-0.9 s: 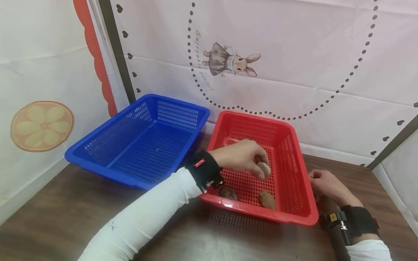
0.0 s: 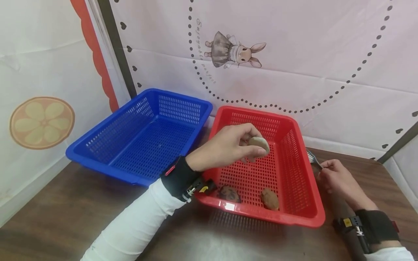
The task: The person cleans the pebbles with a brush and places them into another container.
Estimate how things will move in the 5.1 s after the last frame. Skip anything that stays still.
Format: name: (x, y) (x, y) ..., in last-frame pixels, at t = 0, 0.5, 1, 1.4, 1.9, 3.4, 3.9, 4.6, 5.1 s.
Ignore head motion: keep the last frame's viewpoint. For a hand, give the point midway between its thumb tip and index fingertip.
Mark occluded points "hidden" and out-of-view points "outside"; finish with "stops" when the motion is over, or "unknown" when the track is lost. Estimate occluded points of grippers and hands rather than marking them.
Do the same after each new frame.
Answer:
white pebble with brown mud: (259, 145) (254, 153) (242, 164) (244, 170) (246, 165) (241, 149) (244, 143) (241, 144) (240, 142)
gray-green scrub brush: (316, 163) (323, 145) (316, 135) (284, 149) (282, 148) (267, 154) (275, 141) (271, 149) (272, 148)
left hand: (254, 148) (249, 156) (239, 167) (241, 172) (244, 167) (237, 148) (238, 139) stops
right hand: (309, 171) (318, 155) (309, 148) (286, 163) (276, 165) (269, 170) (276, 158) (273, 165) (273, 165)

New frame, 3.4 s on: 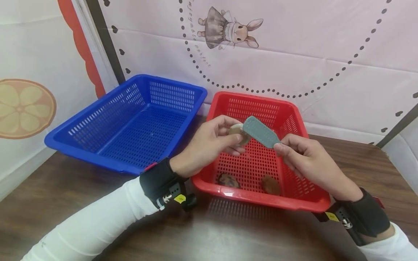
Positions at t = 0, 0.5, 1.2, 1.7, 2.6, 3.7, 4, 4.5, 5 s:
white pebble with brown mud: (238, 133) (242, 126) (239, 128) stops
gray-green scrub brush: (267, 137) (274, 124) (271, 132) (271, 131) (273, 125) (271, 129) (264, 141) (266, 138) (268, 134)
left hand: (234, 132) (235, 122) (234, 124) (234, 122) (231, 119) stops
right hand: (268, 154) (276, 142) (272, 149) (273, 149) (275, 146) (273, 148) (270, 154) (271, 153) (273, 150)

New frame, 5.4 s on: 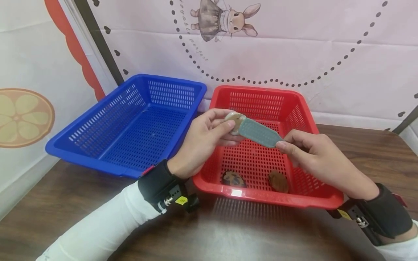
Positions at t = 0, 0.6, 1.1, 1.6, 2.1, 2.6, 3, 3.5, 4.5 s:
gray-green scrub brush: (266, 136) (268, 133) (270, 130) (266, 136) (270, 131) (273, 126) (267, 133) (271, 130) (268, 133)

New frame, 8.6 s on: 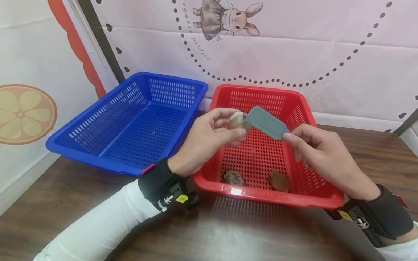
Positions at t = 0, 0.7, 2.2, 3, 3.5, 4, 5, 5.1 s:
gray-green scrub brush: (272, 127) (273, 126) (277, 122) (275, 122) (269, 131) (278, 119) (272, 127) (268, 132)
left hand: (232, 121) (234, 118) (233, 122) (237, 122) (239, 124) (237, 123) (226, 112) (226, 111)
right hand: (278, 144) (277, 144) (281, 141) (281, 139) (277, 145) (282, 137) (278, 142) (276, 145)

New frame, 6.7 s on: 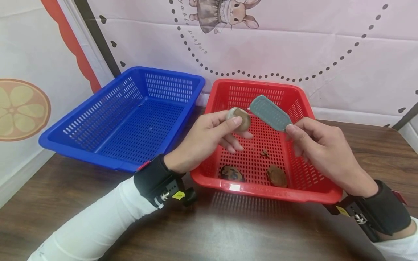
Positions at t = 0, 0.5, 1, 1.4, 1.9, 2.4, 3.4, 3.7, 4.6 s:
gray-green scrub brush: (275, 117) (273, 120) (273, 119) (273, 119) (268, 127) (273, 119) (265, 131) (266, 130) (269, 127)
left hand: (236, 121) (236, 123) (234, 121) (233, 119) (231, 117) (228, 114) stops

